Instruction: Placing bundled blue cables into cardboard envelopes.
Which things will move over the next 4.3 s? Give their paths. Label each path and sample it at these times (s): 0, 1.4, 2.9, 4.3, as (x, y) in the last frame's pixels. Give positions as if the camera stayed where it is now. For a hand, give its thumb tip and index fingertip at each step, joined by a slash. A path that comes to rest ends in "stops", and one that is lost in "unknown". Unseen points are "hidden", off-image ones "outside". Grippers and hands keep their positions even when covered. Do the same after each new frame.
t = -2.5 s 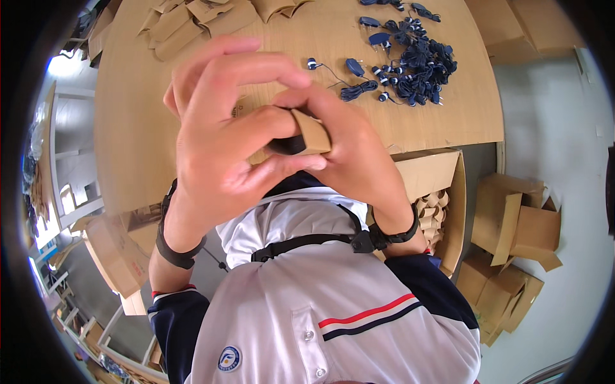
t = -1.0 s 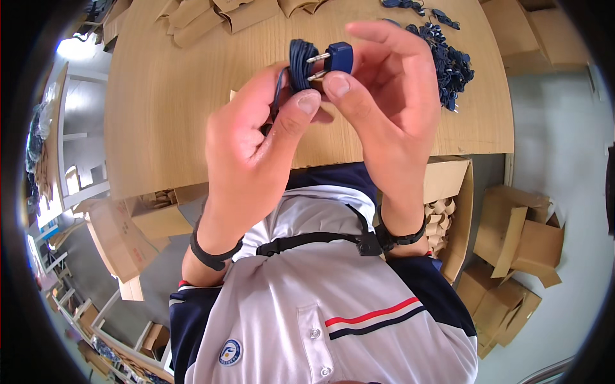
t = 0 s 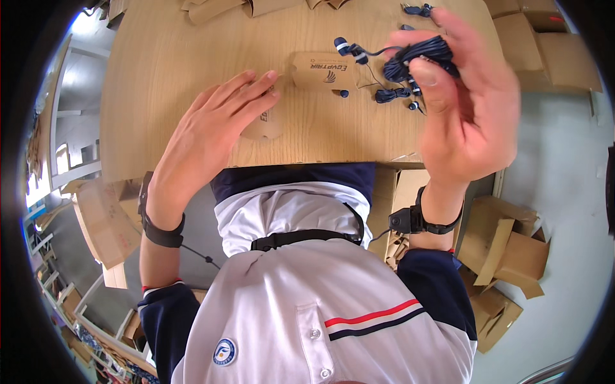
brown cardboard envelope: (262, 115) (277, 155) (311, 74) (338, 170)
bundled blue earphone cable: (419, 58) (284, 149) hidden hidden
left hand: (235, 125)/(265, 94) (324, 164)/(329, 149) (317, 78)/(319, 47) (341, 156)/(326, 70)
right hand: (421, 58)/(432, 17) (311, 160)/(298, 143) (363, 77)/(359, 50) (307, 160)/(301, 121)

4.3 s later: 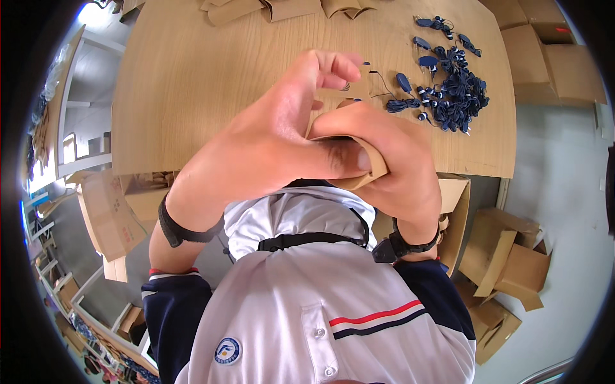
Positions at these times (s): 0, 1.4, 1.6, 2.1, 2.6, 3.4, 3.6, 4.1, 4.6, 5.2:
brown cardboard envelope: (356, 163) (365, 81) (385, 95) (389, 140) (364, 221) (497, 181) hidden hidden hidden hidden
bundled blue earphone cable: (402, 104) (402, 104) (402, 104) (402, 104) (402, 104) (402, 104) (402, 104) (415, 102) (415, 139) (387, 86)
left hand: (359, 151)/(346, 72) (363, 81)/(369, 74) (359, 81)/(370, 70) (365, 110)/(376, 107) (376, 194)/(379, 194) (425, 174)/(479, 121) (416, 143)/(445, 103) (390, 92)/(410, 90) (419, 116)/(419, 107) (405, 95)/(381, 53)
right hand: (323, 156)/(322, 117) (367, 103)/(373, 97) (371, 100)/(386, 81) (373, 118)/(383, 83) (365, 254)/(340, 221) (506, 182)/(507, 169) (474, 223)/(482, 228) (431, 85)/(433, 76) (418, 160)/(395, 130) (432, 121)/(441, 93)

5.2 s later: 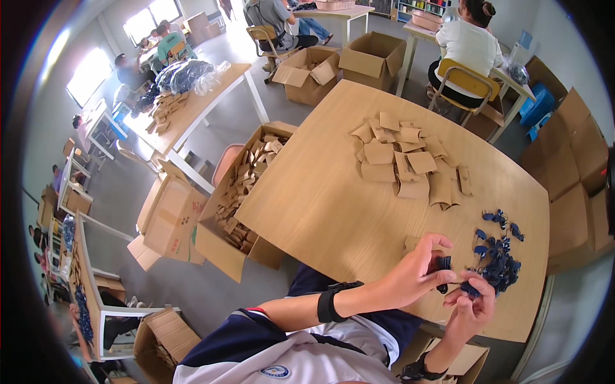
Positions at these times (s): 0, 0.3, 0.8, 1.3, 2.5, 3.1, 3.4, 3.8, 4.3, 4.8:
brown cardboard envelope: (413, 246) (413, 246) (411, 247) hidden (411, 296) (419, 300) (414, 286) (395, 295) (401, 268) (421, 283)
bundled blue earphone cable: (445, 271) (450, 273) (472, 281) (500, 288) (454, 300) (434, 298) (423, 279) hidden hidden hidden
left hand: (452, 277)/(449, 250) (445, 287)/(455, 249) (434, 280)/(449, 241) (404, 278)/(409, 262) (432, 316)/(436, 302) (434, 314)/(442, 300) (426, 301)/(429, 294) (403, 304)/(407, 299) (408, 263)/(426, 268) (427, 280)/(436, 260)
right hand: (462, 294)/(474, 277) (464, 285)/(474, 267) (469, 279)/(475, 274) (504, 287)/(516, 271) (463, 299)/(461, 293) (441, 301)/(443, 295) (429, 291)/(427, 277) (403, 300)/(406, 286) (408, 295)/(422, 276) (432, 282)/(439, 277)

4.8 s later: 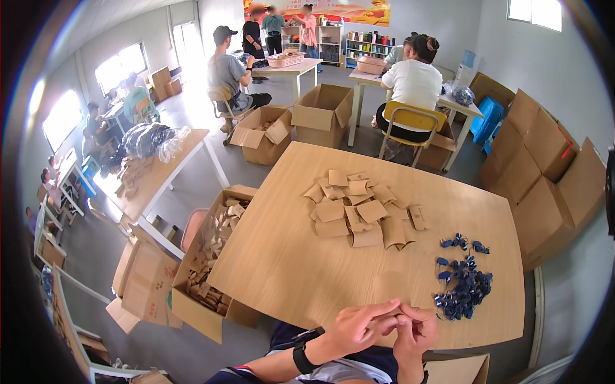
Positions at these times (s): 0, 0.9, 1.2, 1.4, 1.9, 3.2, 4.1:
brown cardboard envelope: (389, 318) (398, 324) (392, 330) (397, 330) (397, 334) (415, 311) (406, 344)
left hand: (390, 314)/(395, 296) (383, 319)/(393, 307) (384, 335)/(386, 329) (387, 334)/(382, 332) (403, 342)/(411, 316) (411, 309)/(413, 305) (402, 340)/(410, 337)
right hand: (397, 315)/(402, 310) (394, 327)/(380, 324) (382, 340)/(374, 343) (380, 340)/(376, 341) (376, 347)/(386, 337) (416, 314)/(415, 313) (390, 347)/(397, 333)

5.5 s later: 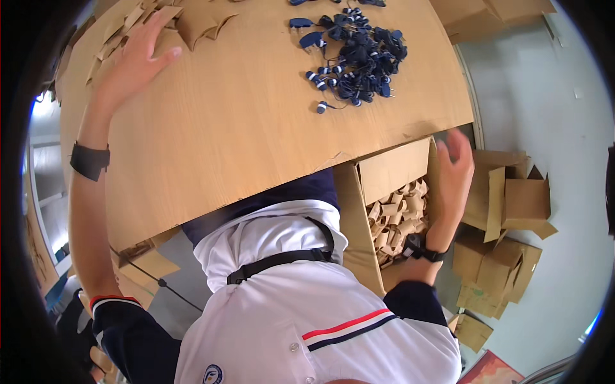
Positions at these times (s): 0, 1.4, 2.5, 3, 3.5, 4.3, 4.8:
brown cardboard envelope: hidden hidden (174, 155) (243, 177) (213, 194) (194, 168) (162, 131)
bundled blue earphone cable: hidden (295, 94) (307, 45) (266, 95) (207, 183) hidden hidden
left hand: (167, 48)/(167, 17) (278, 55)/(278, 29) (186, 169)/(192, 127) (269, 183)/(256, 162) (241, 199)/(251, 170) (209, 169)/(234, 148) (151, 187)/(151, 130)
right hand: (437, 148)/(453, 134) (300, 92)/(292, 55) (330, 26)/outside (337, 98)/outside (222, 176)/(200, 172) (230, 174)/(217, 151) (194, 167)/(190, 129)

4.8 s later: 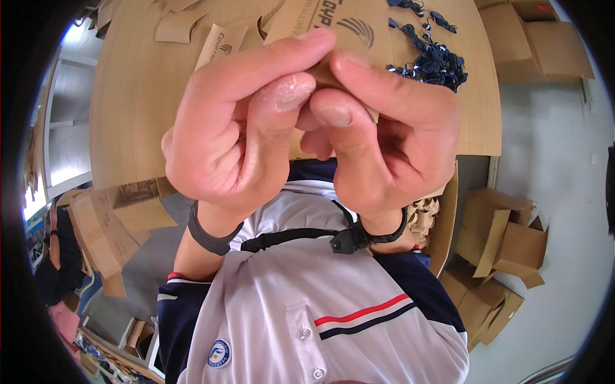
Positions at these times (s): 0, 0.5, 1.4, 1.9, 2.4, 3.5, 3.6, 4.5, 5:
brown cardboard envelope: (327, 38) (313, 77) (328, 179) (353, 81) hidden (353, 106) (379, 114) (377, 198) hidden
left hand: (288, 83)/(299, 34) (316, 171)/(309, 152) (316, 183)/(331, 81) (329, 123)/(318, 118) (316, 143)/(331, 93) (320, 87)/(310, 82) (337, 117)/(337, 117) (353, 207)/(372, 171) (281, 167)/(275, 82)
right hand: (336, 88)/(359, 52) (322, 127)/(282, 50) (287, 177)/(285, 140) (315, 110)/(317, 57) (366, 97)/(356, 79) (351, 84)/(362, 45) (360, 100)/(358, 88) (421, 155)/(404, 147) (451, 215)/(461, 220)

